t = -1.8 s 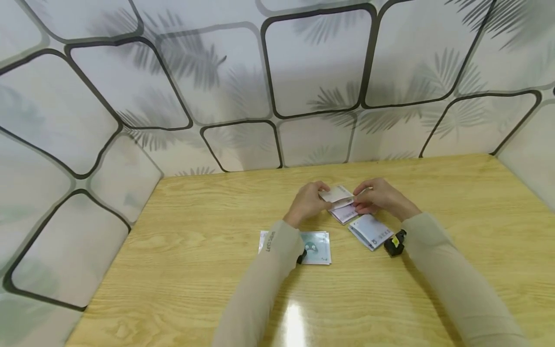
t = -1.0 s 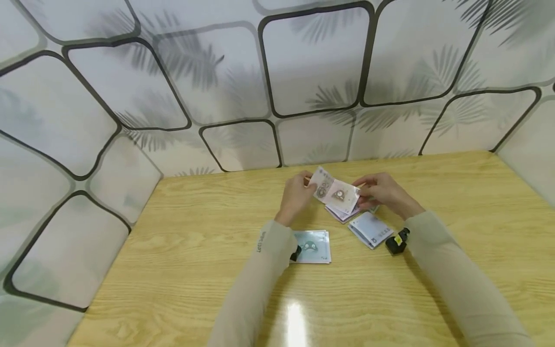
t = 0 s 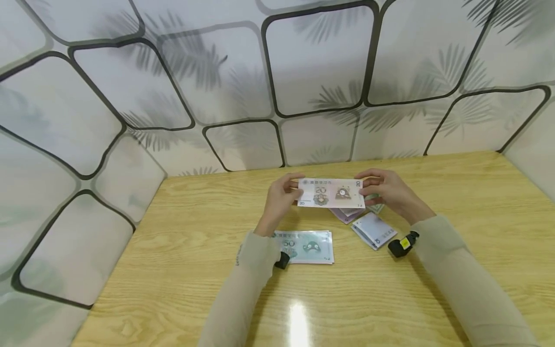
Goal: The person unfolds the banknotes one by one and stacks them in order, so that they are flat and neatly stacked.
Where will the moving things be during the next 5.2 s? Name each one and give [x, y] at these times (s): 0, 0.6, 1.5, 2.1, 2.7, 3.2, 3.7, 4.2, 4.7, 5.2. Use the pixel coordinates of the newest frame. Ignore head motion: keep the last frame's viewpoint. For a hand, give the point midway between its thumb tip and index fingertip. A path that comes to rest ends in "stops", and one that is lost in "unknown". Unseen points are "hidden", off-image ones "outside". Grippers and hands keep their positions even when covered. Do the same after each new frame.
pale pink 20 banknote: [331, 193] [327, 194] [321, 197] [319, 202] [311, 207] [305, 214] [304, 218] [303, 221] [301, 225] [301, 232]
left hand: [303, 184] [297, 186] [292, 192] [289, 197] [281, 202] [275, 208] [273, 212] [272, 215] [271, 217] [270, 224]
right hand: [355, 185] [354, 187] [346, 188] [346, 194] [337, 199] [333, 207] [332, 210] [332, 213] [331, 217] [329, 222]

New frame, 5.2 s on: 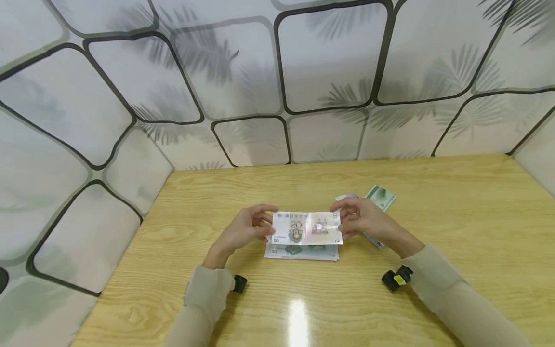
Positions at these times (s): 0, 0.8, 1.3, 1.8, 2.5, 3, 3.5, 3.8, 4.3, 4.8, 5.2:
pale pink 20 banknote: [306, 228] [303, 238] stops
left hand: [276, 219] [275, 230] [275, 236] [272, 237] [269, 234] [269, 228] [278, 214] [284, 212] [295, 211] [310, 210] [319, 213]
right hand: [335, 219] [334, 231] [334, 232] [334, 233] [334, 234] [335, 228] [360, 200] [367, 199] [378, 197] [386, 196] [389, 200]

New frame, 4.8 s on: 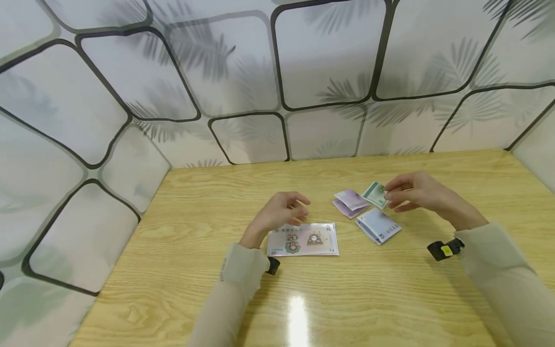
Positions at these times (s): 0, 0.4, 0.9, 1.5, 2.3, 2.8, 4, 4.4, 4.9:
left hand: [308, 208] [318, 210] [329, 216] [342, 220] [361, 225] [370, 221] [357, 219] [361, 211] [355, 210]
right hand: [385, 193] [387, 196] [388, 202] [384, 209] [379, 214] [374, 214] [391, 202] [378, 209] [369, 220]

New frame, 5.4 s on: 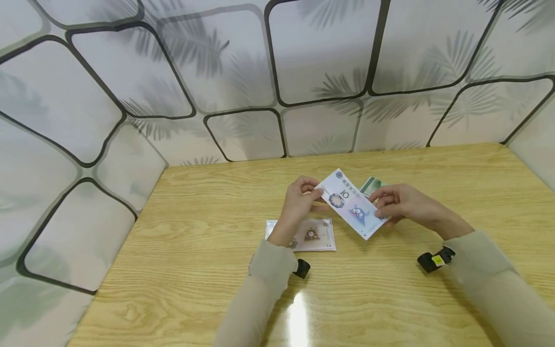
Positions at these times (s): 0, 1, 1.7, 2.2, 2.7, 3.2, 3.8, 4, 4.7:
light blue 10 banknote: [352, 204] [338, 209] [333, 209] [326, 208] [321, 210] [314, 213] [307, 220] [305, 224] [300, 233]
left hand: [322, 188] [306, 192] [298, 197] [292, 198] [287, 201] [281, 203] [276, 210] [275, 213] [273, 221]
right hand: [371, 208] [366, 199] [360, 196] [354, 198] [347, 200] [343, 202] [334, 208] [332, 211] [327, 220]

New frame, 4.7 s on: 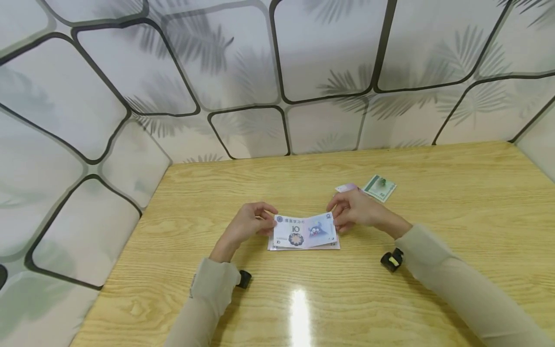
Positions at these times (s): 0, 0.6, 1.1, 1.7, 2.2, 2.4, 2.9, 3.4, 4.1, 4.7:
light blue 10 banknote: [304, 231] [316, 230] stops
purple 5 banknote: [346, 188] [346, 188] [346, 188] [346, 188] [346, 188] [346, 188] [346, 188] [346, 188] [361, 191] [361, 190]
left hand: [276, 219] [279, 206] [295, 198] [311, 193] [319, 190] [323, 188] [328, 187] [334, 188] [342, 187] [346, 187]
right hand: [331, 218] [349, 199] [370, 187] [375, 186] [374, 187] [374, 189] [373, 192] [372, 193] [367, 195] [367, 195]

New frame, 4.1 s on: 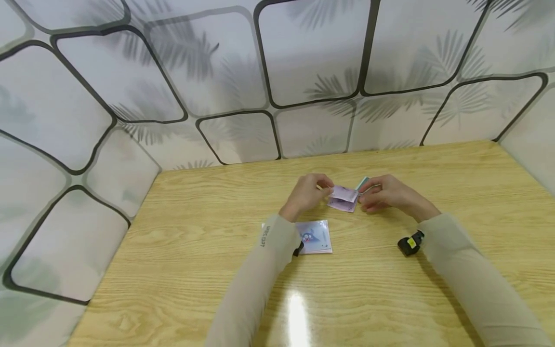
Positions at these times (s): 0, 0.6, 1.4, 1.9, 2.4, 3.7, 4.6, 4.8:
purple 5 banknote: [343, 199] [345, 198] [347, 190] [344, 194] [340, 191] [331, 191] [319, 197] [317, 198]
left hand: [332, 190] [336, 190] [321, 178] [319, 180] [315, 182] [302, 186] [290, 190] [289, 191]
right hand: [357, 198] [357, 197] [360, 194] [359, 193] [359, 185] [350, 183] [341, 189] [341, 189]

